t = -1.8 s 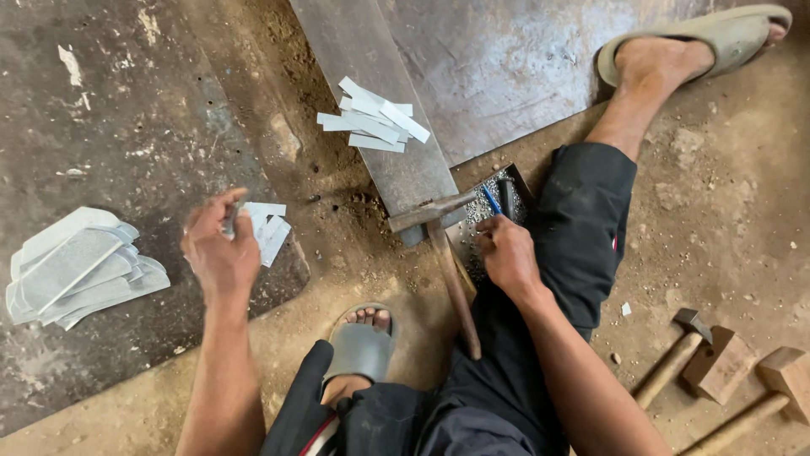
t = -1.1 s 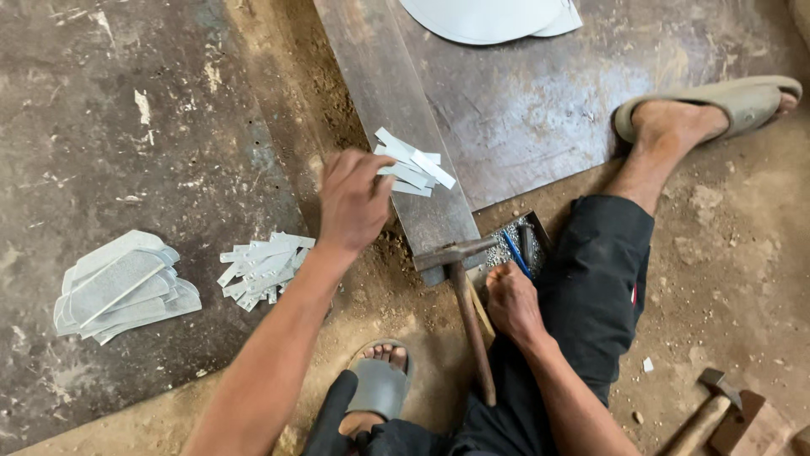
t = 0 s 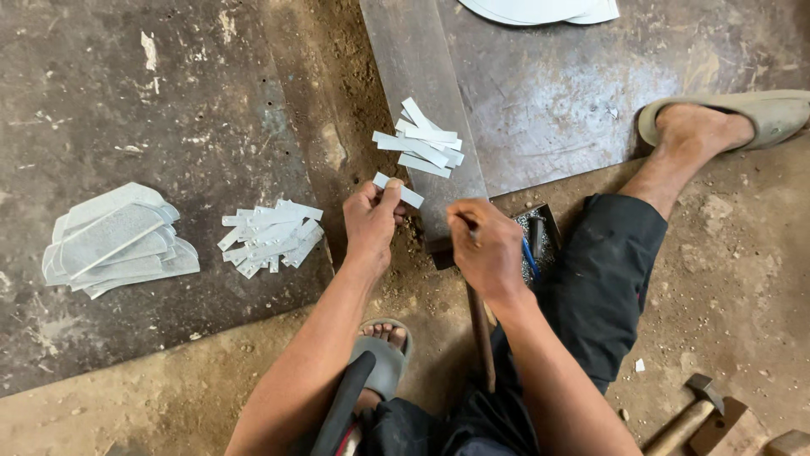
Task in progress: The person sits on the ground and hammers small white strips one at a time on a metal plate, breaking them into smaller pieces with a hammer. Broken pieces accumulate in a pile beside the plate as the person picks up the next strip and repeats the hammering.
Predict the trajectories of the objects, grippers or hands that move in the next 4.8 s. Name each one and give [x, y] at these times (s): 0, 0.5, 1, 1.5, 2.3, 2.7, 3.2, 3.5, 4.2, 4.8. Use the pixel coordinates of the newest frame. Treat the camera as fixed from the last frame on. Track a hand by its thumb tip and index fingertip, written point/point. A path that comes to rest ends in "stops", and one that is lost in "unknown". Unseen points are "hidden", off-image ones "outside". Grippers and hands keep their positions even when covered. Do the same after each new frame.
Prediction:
wooden-handled hammer with long steel head: [475, 289] [475, 289] [488, 255] [478, 243] [497, 236] [492, 243] [464, 269] stops
small white metal strip: [399, 190] [414, 200] [414, 199] [416, 199] [414, 199] [414, 199] [346, 193] [298, 189] stops
left hand: [398, 182]/[399, 192] [405, 192]/[407, 195] [408, 190]/[408, 196] [410, 192]/[408, 199] [409, 191]/[405, 198] [409, 189]/[404, 199] [301, 213]/[295, 184] [413, 166]/[420, 159] [414, 185]/[410, 185] [403, 188]/[398, 193]
right hand: [454, 216]/[453, 211] [478, 254]/[492, 250] [501, 303]/[493, 331] [494, 287]/[486, 290] [521, 298]/[497, 315] [501, 286]/[498, 319] [503, 284]/[501, 281] [507, 280]/[502, 278] [523, 269]/[518, 281] [453, 221]/[459, 215]

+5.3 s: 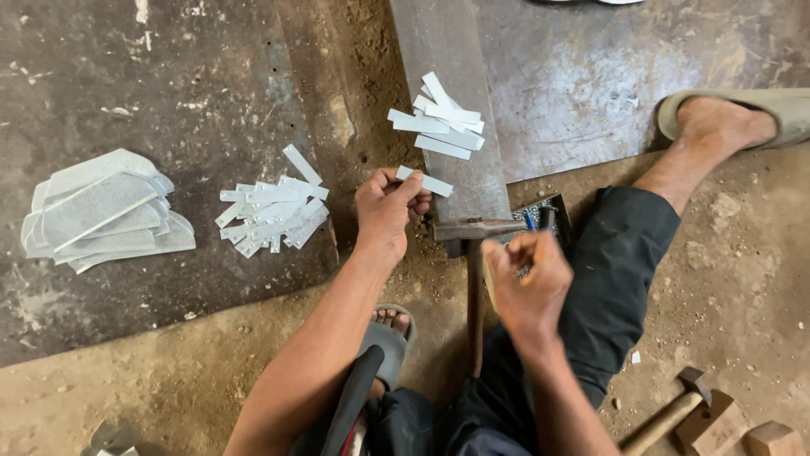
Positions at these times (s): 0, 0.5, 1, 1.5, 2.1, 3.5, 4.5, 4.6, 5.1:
wooden-handled hammer with long steel head: [475, 253] [509, 251] [491, 224] [483, 217] [513, 239] [485, 250] stops
small white metal strip: hidden hidden hidden hidden hidden [435, 147] [411, 172] [410, 174] [423, 180]
left hand: [417, 174]/[411, 178] [423, 175]/[416, 178] [424, 171]/[415, 177] [424, 177]/[413, 182] [423, 178]/[412, 184] [307, 184]/[300, 161] [412, 165]/[404, 171] [411, 167]/[402, 176] [420, 176]/[410, 180]
right hand: [488, 246]/[515, 252] [508, 294]/[492, 314] [500, 273]/[495, 292] [492, 270]/[497, 297] [496, 293]/[499, 305] [501, 271]/[503, 272] [511, 247]/[514, 240] [489, 223]/[491, 215] [491, 217]/[503, 215]

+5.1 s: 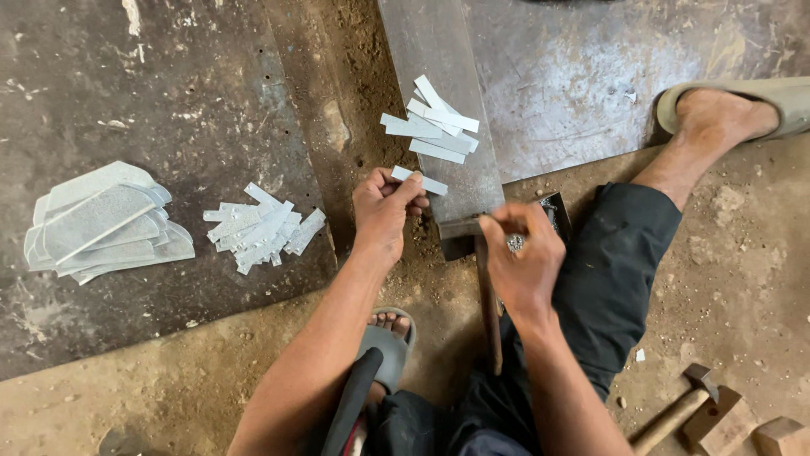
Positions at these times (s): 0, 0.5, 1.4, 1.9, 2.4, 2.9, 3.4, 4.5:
wooden-handled hammer with long steel head: [482, 253] [503, 254] [490, 229] [554, 264] [484, 250] stops
left hand: [417, 178]/[407, 182] [423, 175]/[412, 182] [423, 178]/[412, 183] [425, 176]/[412, 184] [418, 177]/[403, 182] [271, 206]/[258, 173] [456, 128]/[456, 115] [409, 181]/[405, 181]
right hand: [488, 218]/[501, 215] [500, 308]/[493, 328] [505, 279]/[495, 278] [535, 304]/[515, 307] [500, 287]/[481, 320] [505, 269]/[503, 268] [505, 283]/[508, 289] [527, 262]/[520, 273]

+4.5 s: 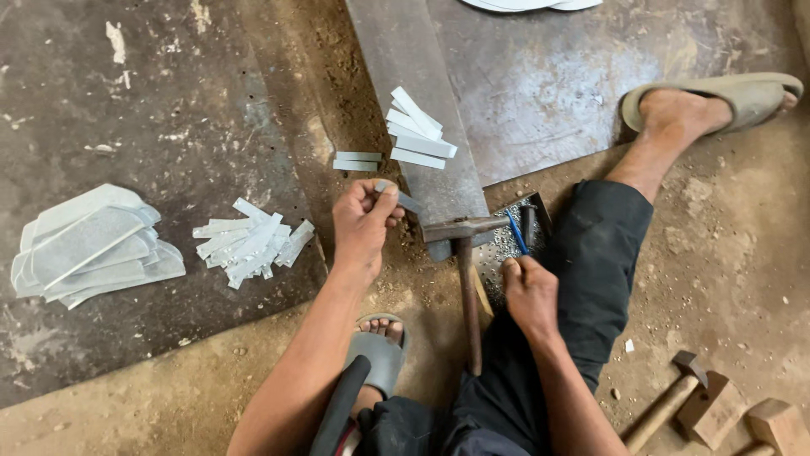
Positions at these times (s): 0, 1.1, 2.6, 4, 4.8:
wooden-handled hammer with long steel head: [464, 253] [464, 253] [498, 225] [458, 265] [458, 265]
small white metal strip: [358, 156] [358, 156] [358, 156] [368, 157] [399, 185]
left hand: [392, 190]/[388, 190] [397, 189]/[391, 193] [403, 191]/[391, 195] [349, 161]/[355, 143] [405, 179]/[395, 188]
right hand: [511, 261]/[505, 273] [479, 239]/[498, 239] [515, 291]/[490, 306] [502, 255]/[497, 258] [522, 245]/[515, 259]

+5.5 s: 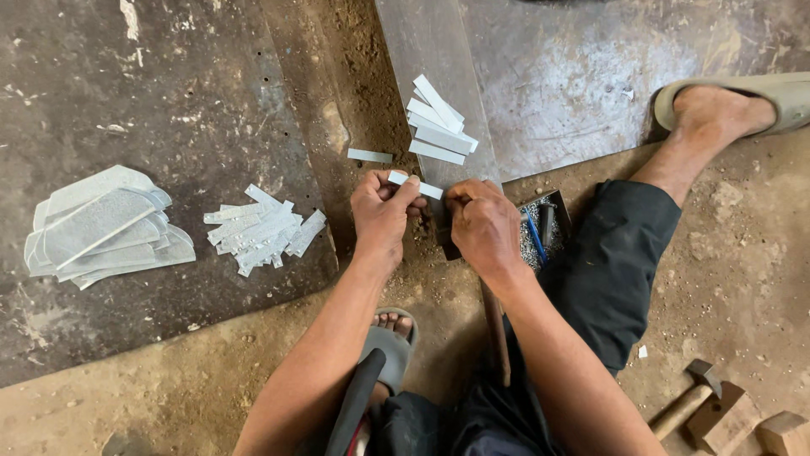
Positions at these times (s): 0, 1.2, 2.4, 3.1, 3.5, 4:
wooden-handled hammer with long steel head: [489, 291] [478, 233] [509, 246] [486, 258] stops
left hand: [415, 180]/[404, 180] [426, 187]/[412, 187] [422, 187]/[408, 192] [285, 213]/[278, 186] [372, 157]/[378, 143] [379, 157]/[374, 149]
right hand: [456, 199]/[452, 195] [498, 280]/[498, 300] [505, 276]/[503, 292] [511, 262]/[515, 257] [514, 247]/[514, 250] [512, 241]/[515, 243]

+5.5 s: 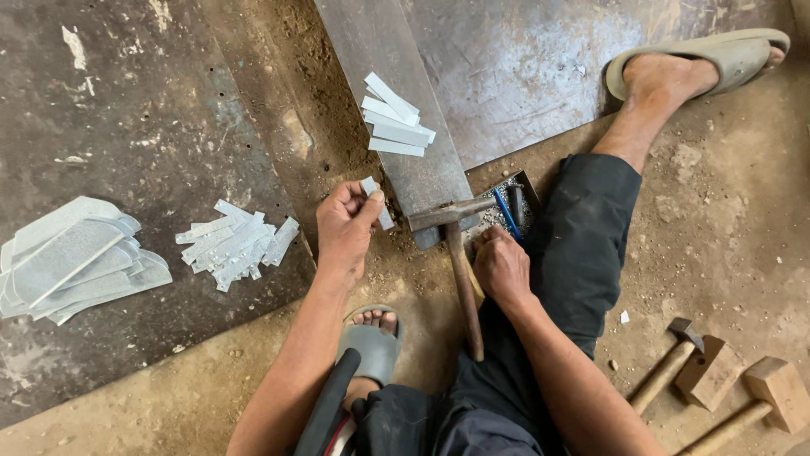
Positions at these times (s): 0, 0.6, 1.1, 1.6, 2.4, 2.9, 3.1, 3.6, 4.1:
wooden-handled hammer with long steel head: [454, 238] [454, 238] [454, 238] [460, 241] [442, 211] [465, 221] [499, 235] [454, 239] [439, 242]
small white metal strip: [377, 203] [381, 179] [378, 180] [388, 186] [385, 184] [386, 186] [386, 185] [381, 186] hidden
left hand: [380, 195]/[375, 192] [381, 176]/[375, 181] [377, 177]/[370, 181] [386, 182]/[378, 187] [388, 180]/[378, 188] [388, 181]/[379, 188] [389, 182]/[380, 190] [384, 183]/[372, 188] [249, 227]/[228, 193]
right hand: [480, 238]/[483, 242] [484, 214]/[481, 203] [428, 195]/[433, 176] [470, 287]/[471, 299] [465, 264]/[478, 289] [484, 258]/[466, 301] [492, 279]/[481, 293] [478, 274]/[467, 312] [483, 245]/[484, 241]

